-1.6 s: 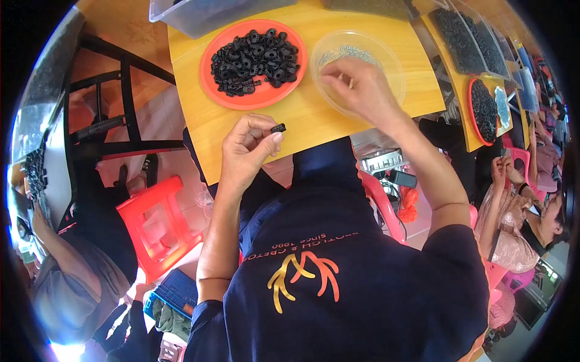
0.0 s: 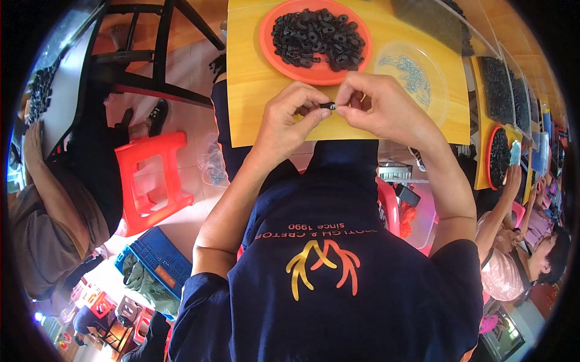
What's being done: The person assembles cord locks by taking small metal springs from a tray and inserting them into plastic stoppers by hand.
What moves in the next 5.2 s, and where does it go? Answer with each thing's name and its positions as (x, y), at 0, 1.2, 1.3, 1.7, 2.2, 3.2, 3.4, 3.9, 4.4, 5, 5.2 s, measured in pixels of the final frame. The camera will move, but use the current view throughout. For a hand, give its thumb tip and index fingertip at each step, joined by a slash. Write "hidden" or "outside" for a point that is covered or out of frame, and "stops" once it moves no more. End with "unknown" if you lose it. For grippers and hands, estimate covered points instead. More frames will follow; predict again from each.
black plastic stopper body: (325, 106) (316, 108) (313, 107) (300, 97) (302, 90) (313, 96) (313, 97) (318, 107) (321, 104) (315, 96) (315, 92)
small metal spring: (333, 107) (320, 106) (317, 106) (303, 96) (306, 90) hidden hidden hidden hidden hidden hidden
left hand: (326, 113)/(324, 103) (313, 113)/(315, 101) (309, 112)/(312, 100) (296, 103)/(297, 93) (301, 95)/(302, 85) (307, 98)/(312, 89) (308, 100)/(313, 90) (316, 109)/(319, 101) (319, 108)/(321, 102) (325, 104)/(327, 86) (320, 101)/(327, 77)
right hand: (346, 110)/(350, 104) (323, 111)/(331, 101) (320, 107)/(330, 98) (325, 63)/(326, 56) (325, 102)/(333, 94) (326, 93)/(328, 89) (325, 92)/(326, 89) (329, 109)/(338, 113) (333, 108)/(347, 112) (335, 85)/(307, 95) (336, 75)/(306, 88)

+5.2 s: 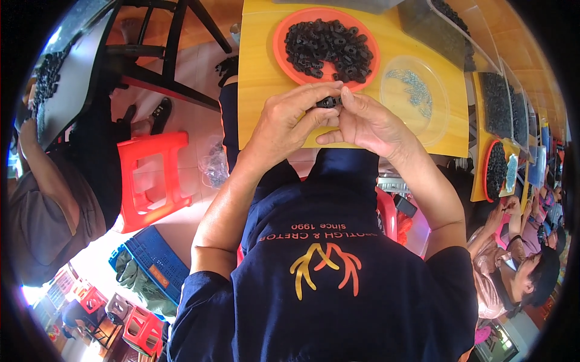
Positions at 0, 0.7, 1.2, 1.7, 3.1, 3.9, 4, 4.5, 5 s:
black plastic stopper body: (326, 102) (335, 5) hidden hidden hidden hidden hidden hidden hidden
black plastic stopper plunger: (333, 102) (339, 5) hidden hidden hidden hidden hidden hidden hidden
left hand: (330, 111)/(338, 88) (315, 106)/(309, 79) (304, 96)/(307, 90) (304, 100)/(307, 93) (304, 114)/(303, 104) (299, 116)/(298, 106) stops
right hand: (348, 87)/(318, 98) (349, 8)/(336, 11) (334, 44)/(331, 43) (327, 77)/(324, 69) (389, 66)/(391, 62) (402, 85)/(404, 81) (402, 87)/(405, 85) (392, 95)/(394, 89) (384, 97)/(385, 92)

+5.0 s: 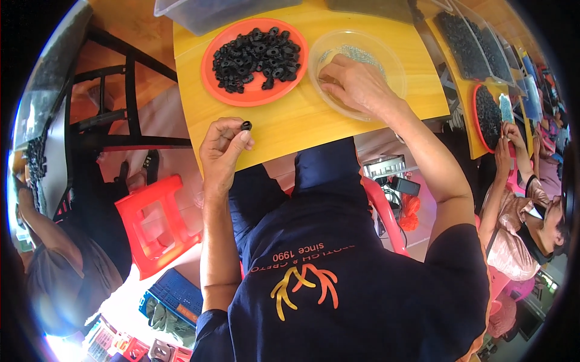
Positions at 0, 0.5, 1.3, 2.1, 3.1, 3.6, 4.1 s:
black plastic stopper body: (246, 126) (250, 126) (276, 124) (262, 122) (251, 119) (248, 118) (247, 117)
small metal spring: hidden hidden (277, 124) (263, 121) (255, 117) stops
black plastic stopper plunger: hidden hidden hidden hidden (261, 91) (255, 95) (257, 107)
left hand: (246, 133)/(240, 124) (250, 134)/(246, 124) (274, 131)/(268, 121) (260, 127)/(257, 120) (253, 126)/(249, 119) (249, 125)/(245, 118) (245, 123)/(242, 115)
right hand: (329, 83)/(330, 77) (328, 77)/(330, 72) (280, 115)/(278, 115) (272, 131)/(261, 111) (272, 90)/(265, 85) (258, 99)/(253, 93) (260, 107)/(253, 103)

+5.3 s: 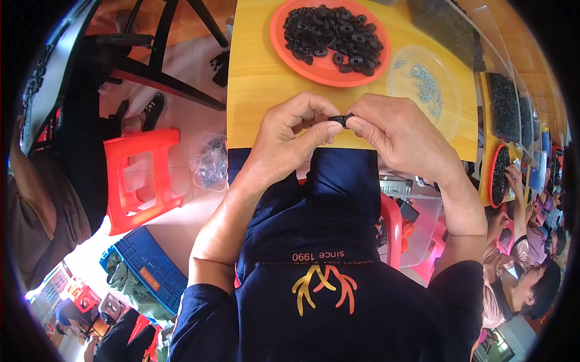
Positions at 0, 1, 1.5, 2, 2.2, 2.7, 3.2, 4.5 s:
black plastic stopper body: (337, 120) (340, 110) (343, 107) (344, 26) outside hidden hidden hidden
black plastic stopper plunger: (347, 119) (350, 110) (351, 108) (349, 26) outside hidden hidden hidden
black plastic stopper body: hidden hidden hidden hidden hidden (345, 68) (331, 61) (335, 93)
left hand: (334, 125)/(332, 115) (344, 123)/(353, 94) (340, 115)/(351, 89) (321, 104)/(312, 70) (313, 101)/(310, 80) (312, 96)/(313, 80) (312, 96)/(315, 81) (328, 100)/(330, 87)
right hand: (352, 124)/(362, 122) (365, 98)/(330, 104) (364, 96)/(329, 107) (364, 27)/(341, 33) unknown

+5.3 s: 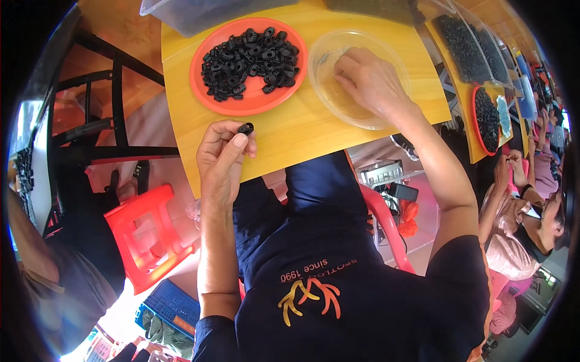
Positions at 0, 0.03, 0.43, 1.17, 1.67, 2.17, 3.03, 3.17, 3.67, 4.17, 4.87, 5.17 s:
black plastic stopper body: (246, 129) (245, 130) (248, 130) (284, 137) (280, 139) (239, 137) (239, 135) (242, 134) (255, 131) (262, 133) (277, 142) (265, 131)
small metal spring: hidden hidden (336, 74) (294, 136) (284, 139) (241, 135) (241, 134) (243, 132) (258, 128) hidden hidden hidden
black plastic stopper plunger: hidden hidden hidden hidden hidden hidden (254, 114) (258, 118) (269, 122) (266, 131) (285, 139) (270, 129)
left hand: (240, 137)/(241, 125) (240, 137)/(241, 126) (243, 139)/(243, 127) (281, 143)/(277, 130) (279, 144)/(276, 133) (238, 145)/(236, 134) (234, 143)/(233, 131) (238, 142)/(237, 130) (250, 139)/(250, 124) (258, 138)/(259, 126) (279, 145)/(276, 138) (262, 135)/(263, 126)
right hand: (344, 74)/(344, 69) (343, 75)/(344, 70) (342, 82)/(333, 69) (305, 135)/(291, 121) (285, 136)/(276, 119) (260, 93)/(254, 88) (261, 118)/(252, 110) (266, 123)/(253, 113) (278, 120)/(263, 114) (272, 127)/(262, 120) (286, 142)/(305, 141) (269, 130)/(283, 136)

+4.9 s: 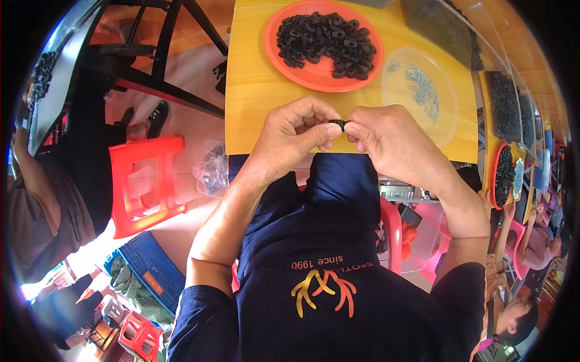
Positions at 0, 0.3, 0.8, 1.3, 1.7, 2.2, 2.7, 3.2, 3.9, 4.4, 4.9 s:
black plastic stopper body: (336, 125) (332, 109) (322, 86) (320, 0) hidden hidden hidden hidden hidden hidden hidden
black plastic stopper plunger: (344, 125) (337, 109) (331, 84) (325, 0) hidden hidden hidden hidden hidden hidden hidden
black plastic stopper body: hidden hidden hidden hidden hidden (310, 54) (313, 59) (324, 88) (306, 100) stops
left hand: (337, 128)/(335, 121) (329, 112)/(330, 104) (326, 101)/(331, 70) (305, 100)/(298, 69) (300, 91)/(299, 75) (303, 95)/(305, 84) (300, 93)/(302, 80) (322, 98)/(318, 82) (307, 107)/(306, 94) stops
right hand: (348, 127)/(361, 134) (339, 110)/(344, 121) (343, 73)/(309, 81) outside/(321, 8) outside (318, 60)/(317, 49) (322, 64)/(324, 54) (336, 92)/(328, 88) (403, 75)/(398, 69) (412, 75)/(404, 67) (405, 78)/(400, 70)

